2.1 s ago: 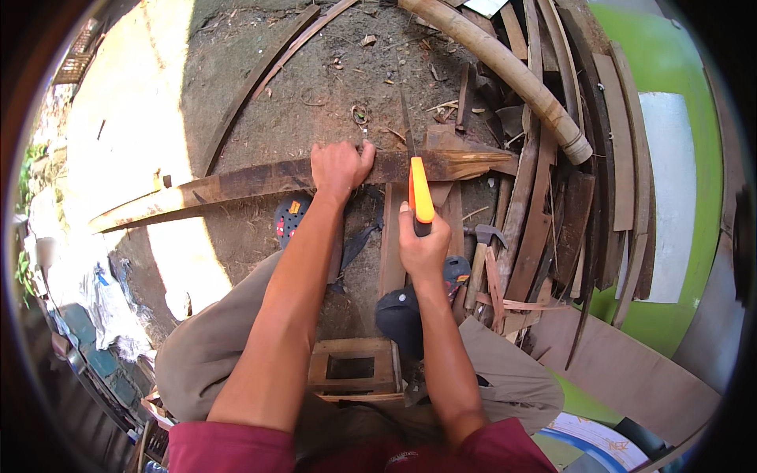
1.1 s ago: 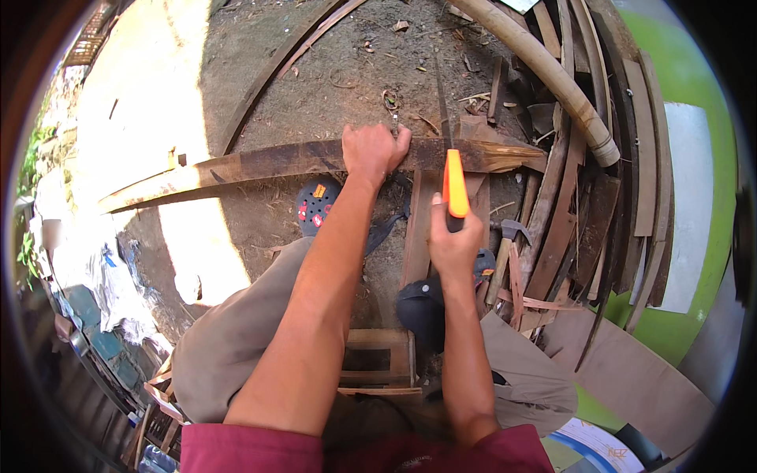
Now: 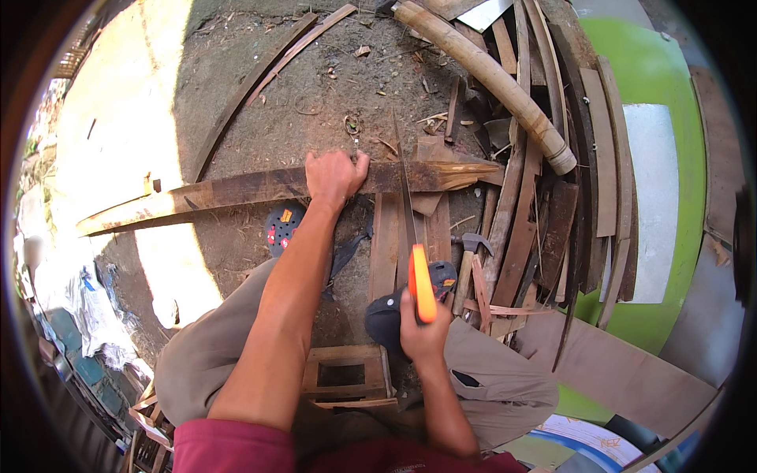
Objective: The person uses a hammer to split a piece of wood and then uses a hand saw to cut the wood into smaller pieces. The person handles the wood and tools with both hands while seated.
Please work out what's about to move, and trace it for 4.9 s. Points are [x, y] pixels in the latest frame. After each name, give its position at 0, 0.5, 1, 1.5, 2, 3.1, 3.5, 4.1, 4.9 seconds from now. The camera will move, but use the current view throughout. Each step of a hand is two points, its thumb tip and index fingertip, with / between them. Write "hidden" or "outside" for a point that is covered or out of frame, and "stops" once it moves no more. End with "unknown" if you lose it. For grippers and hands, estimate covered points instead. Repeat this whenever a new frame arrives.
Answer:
hand saw with orange handle: [412, 231] [410, 216] [417, 277] [415, 238] [413, 196] [416, 166] [423, 244] [415, 170] [426, 290]
long dark plank with splintered end: [293, 183] [292, 186] [275, 173] [275, 173] [299, 174] [299, 177] [297, 178] [302, 178] [288, 187]
left hand: [361, 154]/[344, 167] [361, 150]/[343, 166] [382, 129]/[361, 125] [443, 106]/[425, 104] [360, 142]/[348, 153] [366, 151]/[354, 163] [358, 149]/[346, 159] [365, 150]/[353, 159] [361, 155]/[353, 165]
right hand: [405, 295]/[406, 301] [404, 277]/[406, 285] [414, 338]/[410, 346] [411, 348]/[412, 356] [407, 245]/[408, 257] [408, 221]/[410, 235] [420, 313]/[416, 317] [407, 221]/[407, 234] [427, 359]/[423, 350]

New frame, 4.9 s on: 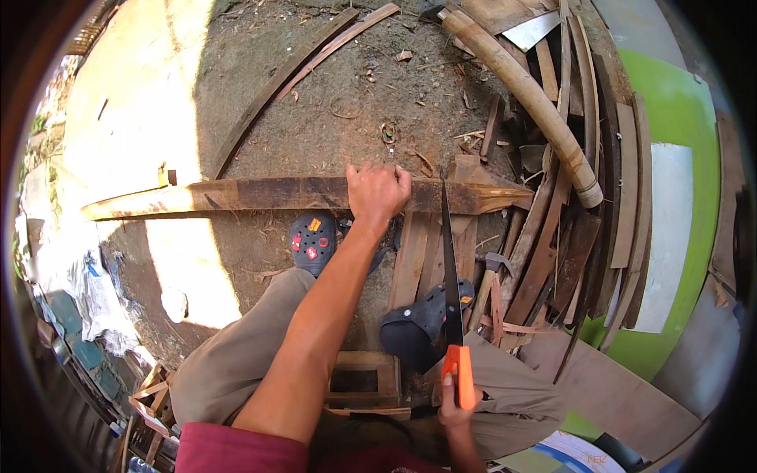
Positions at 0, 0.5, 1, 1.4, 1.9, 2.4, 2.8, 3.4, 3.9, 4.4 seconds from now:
hand saw with orange handle: [453, 310] [447, 214] [465, 216] [469, 259] [453, 278] [453, 191] [449, 222] [446, 198] [450, 201] [444, 228]
left hand: [398, 168]/[388, 176] [428, 173]/[395, 167] [412, 207]/[382, 174] [398, 197]/[386, 168] [403, 199]/[384, 176] [407, 204]/[394, 180] [406, 208]/[393, 184] [404, 203]/[390, 180] [405, 207]/[391, 184] [403, 211]/[388, 180]
right hand: [449, 376]/[445, 367] [432, 262]/[431, 269] [465, 274]/[466, 267] [458, 320]/[460, 318] [443, 342]/[447, 341] [444, 247]/[444, 250] [441, 286]/[443, 285] [431, 251]/[432, 256] [437, 256]/[437, 261] [431, 290]/[432, 289]

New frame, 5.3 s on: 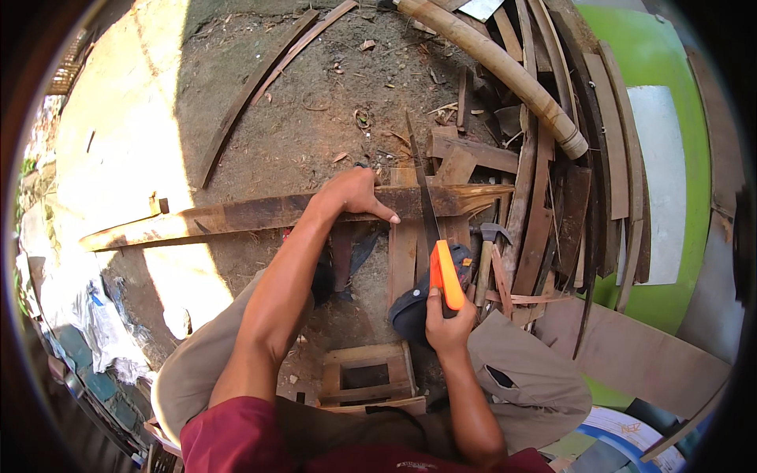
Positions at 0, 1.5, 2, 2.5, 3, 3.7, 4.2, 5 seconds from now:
hand saw with orange handle: [431, 225] [428, 174] [424, 173] [429, 161] [448, 276] [434, 186] [440, 179] [436, 255]
long dark plank with splintered end: [302, 209] [308, 179] [299, 177] [304, 178] [304, 180] [302, 175] [319, 168] [303, 178]
left hand: [391, 222]/[366, 198] [379, 142]/[363, 161] [374, 138]/[359, 157] [378, 136]/[366, 157] [378, 140]/[365, 159] [381, 141]/[371, 156] [388, 138]/[379, 148] [381, 142]/[365, 160]
right hand: [435, 290]/[435, 286] [415, 227]/[418, 241] [414, 227]/[417, 244] [423, 212]/[425, 226] [451, 346]/[448, 334] [429, 248]/[431, 260] [431, 229]/[434, 249] [431, 321]/[430, 328]

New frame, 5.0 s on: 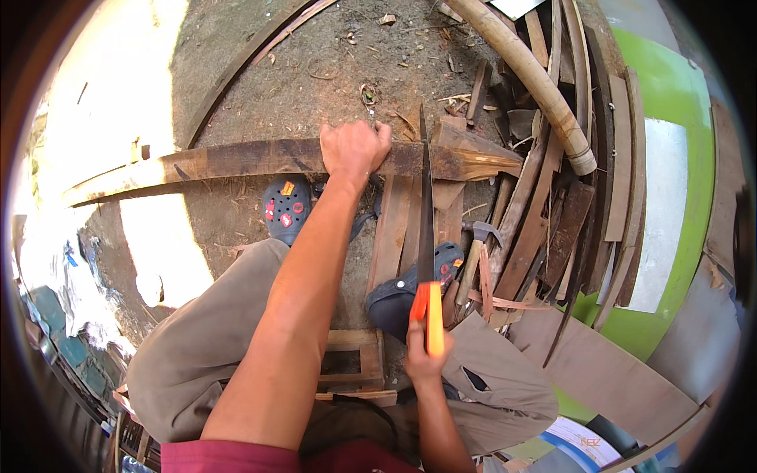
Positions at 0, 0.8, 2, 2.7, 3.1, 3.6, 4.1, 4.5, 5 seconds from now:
hand saw with orange handle: [426, 254] [429, 154] [432, 251] [416, 250] [424, 216] [433, 197] [436, 194] [422, 234] [422, 267]
long dark plank with splintered end: [293, 155] [289, 150] [281, 127] [276, 141] [277, 144] [277, 146] [275, 148] [278, 149] [286, 137]
left hand: [382, 128]/[362, 143] [363, 165]/[378, 130] [386, 154]/[357, 116] [391, 165]/[371, 141] [390, 170]/[373, 144] [387, 169]/[373, 145] [393, 169]/[375, 148] [390, 170]/[373, 146] [389, 172]/[370, 140]
right hand: [413, 323]/[411, 329] [421, 206]/[417, 212] [398, 320]/[394, 326] [392, 309]/[392, 318] [400, 275]/[400, 289] [413, 259]/[410, 274] [419, 253]/[413, 271] [402, 302]/[400, 314] [405, 349]/[404, 359]

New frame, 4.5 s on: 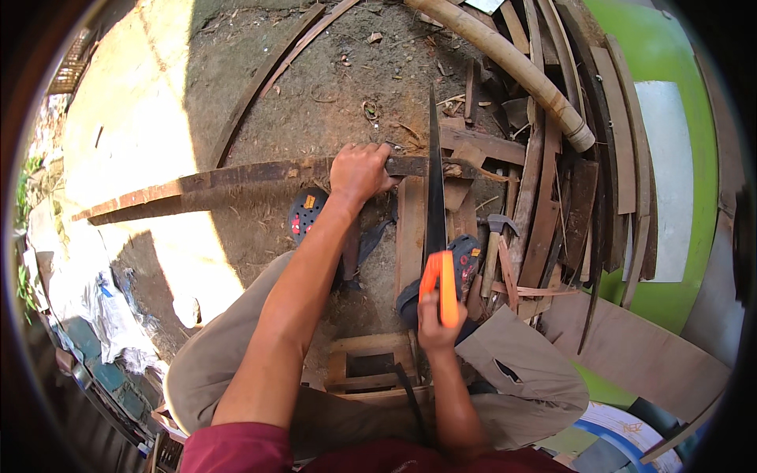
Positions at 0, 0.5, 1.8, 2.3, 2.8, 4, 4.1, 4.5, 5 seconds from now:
hand saw with orange handle: [435, 231] [439, 261] [432, 249] [427, 252] [427, 243] [433, 237] [434, 228] [430, 206] [425, 207]
long dark plank with splintered end: [296, 169] [302, 158] [309, 149] [304, 139] [302, 112] stops
left hand: [400, 176]/[381, 156] [400, 178]/[379, 152] [366, 165]/[375, 139] [369, 161]/[366, 155] [373, 126]/[370, 114] [390, 132]/[378, 113] stops
right hand: [424, 296]/[423, 307] [431, 341]/[431, 351] [412, 318]/[414, 327] [409, 319]/[412, 327] [408, 317]/[413, 326] [418, 304]/[419, 314] [421, 293]/[420, 303] [421, 260]/[423, 274] [412, 263]/[414, 271]

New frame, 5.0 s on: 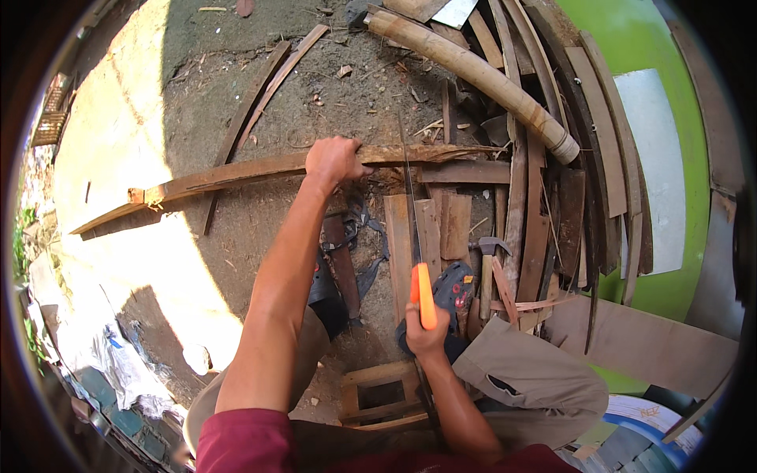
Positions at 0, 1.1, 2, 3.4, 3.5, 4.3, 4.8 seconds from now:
hand saw with orange handle: [416, 245] [418, 245] [415, 250] [408, 249] [408, 249] [410, 256] [425, 278]
long dark plank with splintered end: [284, 164] [287, 160] [278, 165] [288, 176] [286, 178] [281, 173] [277, 195]
short flat wood block: [455, 226] [455, 226] [455, 226] [441, 195] [440, 196] [444, 185] [444, 185]
left hand: [371, 172]/[354, 152] [379, 161]/[348, 145] [344, 186]/[347, 143] [345, 184]/[338, 159] [342, 184]/[335, 159] [353, 182]/[339, 157] [360, 206]/[346, 185]
right hand: [410, 305]/[412, 312] [412, 311]/[416, 316] [408, 281]/[426, 285] [420, 215]/[453, 197] [423, 219]/[451, 206] [404, 310]/[407, 306] [426, 339]/[420, 335]

